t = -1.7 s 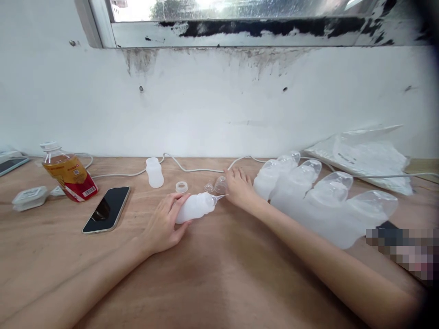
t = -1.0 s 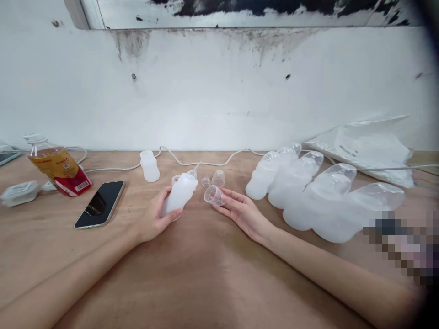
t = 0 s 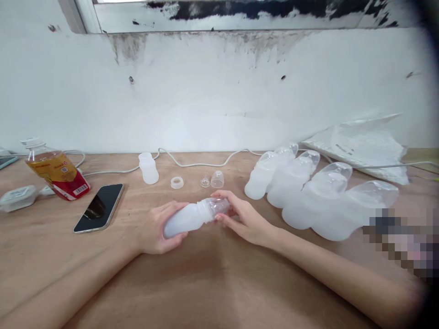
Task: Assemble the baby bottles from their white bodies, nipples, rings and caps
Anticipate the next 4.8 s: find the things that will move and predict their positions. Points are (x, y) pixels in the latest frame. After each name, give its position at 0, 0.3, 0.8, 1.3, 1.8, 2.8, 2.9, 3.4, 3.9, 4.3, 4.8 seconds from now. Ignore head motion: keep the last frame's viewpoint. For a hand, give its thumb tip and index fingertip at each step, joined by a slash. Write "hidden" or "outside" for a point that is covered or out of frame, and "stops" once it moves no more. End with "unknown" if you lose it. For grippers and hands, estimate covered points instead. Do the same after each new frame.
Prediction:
white baby bottle with nipple fitted: (189, 218) (192, 226) (205, 211) (277, 198) stops
clear dome cap: (219, 207) (221, 218) (231, 200) (292, 167) (294, 168) (298, 171) stops
translucent screw ring: (177, 183) (177, 183) (177, 183) (177, 183) (177, 183) (177, 183) (177, 183) (177, 183) (179, 183) (187, 207) (191, 210)
clear silicone nipple: (205, 183) (205, 183) (205, 183) (205, 183) (205, 183) (205, 183) (205, 183) (205, 183) (203, 182) (199, 184) (204, 211)
left hand: (184, 232)/(191, 208) (185, 240)/(194, 213) (197, 234)/(199, 202) (191, 223)/(196, 205) (191, 224)/(196, 206) (193, 232)/(196, 206) (189, 236)/(194, 206) unknown
right hand: (216, 215)/(211, 200) (212, 230)/(210, 212) (225, 215)/(220, 190) (275, 177)/(287, 168) (276, 180)/(288, 169) (196, 228)/(195, 202) (199, 230)/(196, 205) (199, 229)/(196, 205) (199, 183)/(206, 178) (198, 191)/(194, 190) (207, 215)/(198, 209)

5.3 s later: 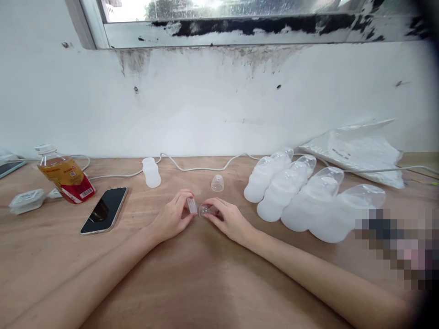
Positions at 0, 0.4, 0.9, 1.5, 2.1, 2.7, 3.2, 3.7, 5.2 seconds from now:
translucent screw ring: (192, 207) (193, 209) (201, 216) (199, 208) (204, 214) (204, 219) (201, 219) (202, 219) (204, 218)
left hand: (192, 211)/(196, 200) (193, 216)/(197, 204) (204, 223)/(205, 203) (201, 216)/(201, 199) (205, 222)/(205, 201) (202, 215)/(202, 216) (196, 218)/(194, 219) (198, 217)/(196, 219) (201, 215)/(200, 218)
right hand: (206, 214)/(202, 207) (208, 213)/(207, 210) (208, 217)/(205, 213) (208, 217)/(200, 213) (205, 213)/(200, 206) (208, 214)/(204, 216) (211, 223)/(207, 220) (211, 223)/(207, 219) (207, 218)/(208, 216)

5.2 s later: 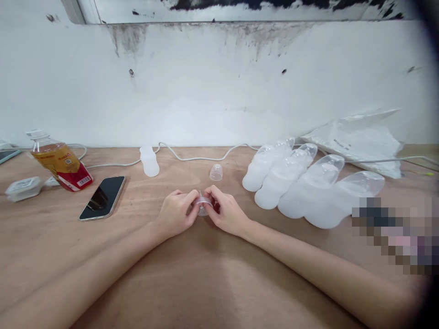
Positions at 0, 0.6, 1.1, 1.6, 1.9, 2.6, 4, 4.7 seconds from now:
white bottle body: (150, 161) (150, 161) (150, 161) (150, 161) (150, 161) (176, 193) (186, 205) (187, 199)
translucent screw ring: (202, 205) (201, 205) (201, 202) (199, 198) (199, 199) (214, 187) (209, 198) (212, 197)
clear silicone nipple: (202, 202) (201, 202) (201, 198) (201, 190) (202, 191) (218, 186) (219, 197) (223, 197)
left hand: (199, 202)/(198, 205) (198, 201)/(197, 204) (199, 203)/(198, 201) (195, 200)/(198, 192) (177, 184)/(173, 161) (178, 204)/(179, 187) (187, 213)/(190, 197) (179, 211)/(179, 189)
right hand: (205, 205)/(206, 202) (205, 201)/(202, 202) (205, 205)/(203, 196) (203, 196)/(204, 185) (200, 203)/(197, 188) (218, 188)/(215, 184) (211, 210)/(207, 190) (212, 206)/(207, 189)

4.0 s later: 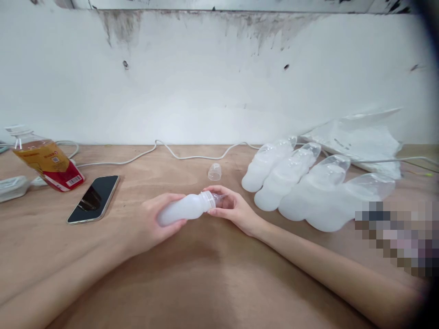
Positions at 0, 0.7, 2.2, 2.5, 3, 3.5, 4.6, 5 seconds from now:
white bottle body: (182, 209) (184, 202) (184, 202) (185, 204) (184, 203) (183, 200) (166, 185) (168, 189)
translucent screw ring: (207, 201) (210, 199) (211, 202) (210, 201) (210, 203) (208, 196) (186, 174) (189, 179)
clear silicone nipple: (217, 199) (222, 200) (223, 202) (222, 201) (221, 203) (219, 196) (192, 168) (197, 174)
clear dome cap: (215, 172) (215, 172) (215, 172) (215, 172) (215, 172) (215, 172) (217, 187) (216, 186)
left hand: (183, 217)/(186, 199) (175, 215)/(176, 191) (174, 213)/(177, 195) (173, 208)/(177, 190) (174, 210)/(177, 187) (176, 214)/(175, 191) (158, 185)/(164, 185) (161, 188)/(163, 190)
right hand: (209, 213)/(204, 192) (210, 210)/(205, 190) (209, 212)/(205, 192) (209, 212)/(204, 192) (208, 216)/(203, 192) (206, 207)/(202, 182) (225, 183)/(219, 184) (224, 184)/(219, 185)

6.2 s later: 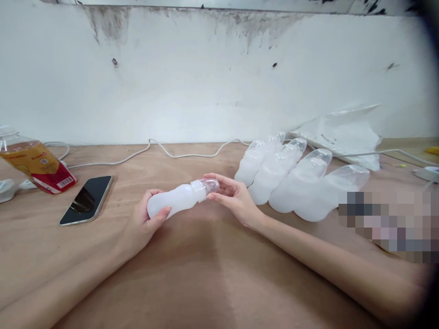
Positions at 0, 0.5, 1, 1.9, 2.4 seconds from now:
white bottle body: (171, 201) (175, 201) (224, 185) (240, 182) (240, 182)
translucent screw ring: (198, 191) (201, 191) (227, 168) (248, 163) (248, 163)
clear silicone nipple: (208, 187) (210, 188) (226, 159) hidden hidden
clear dome cap: (210, 187) (214, 188) (228, 159) (253, 154) (253, 154)
left hand: (169, 206)/(163, 198) (172, 199)/(172, 202) (228, 195)/(224, 187) (190, 209)/(191, 181) (165, 251)/(175, 215)
right hand: (208, 197)/(203, 178) (211, 198)/(204, 180) (204, 269)/(178, 284) (211, 233)/(198, 203) (200, 250)/(187, 221)

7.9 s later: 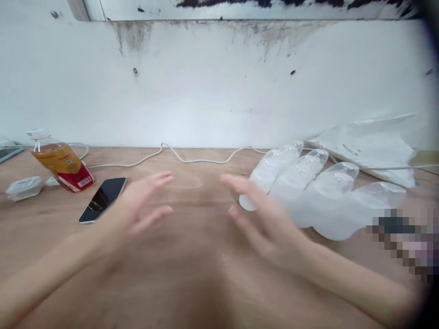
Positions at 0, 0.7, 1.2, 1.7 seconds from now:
white bottle body: (254, 191) (254, 191) (229, 196) (204, 245)
clear dome cap: (272, 162) (266, 178) (260, 192) (219, 243)
left hand: (165, 208)/(170, 181) (186, 238)/(193, 210) (195, 234)/(202, 202) (205, 255)/(209, 239)

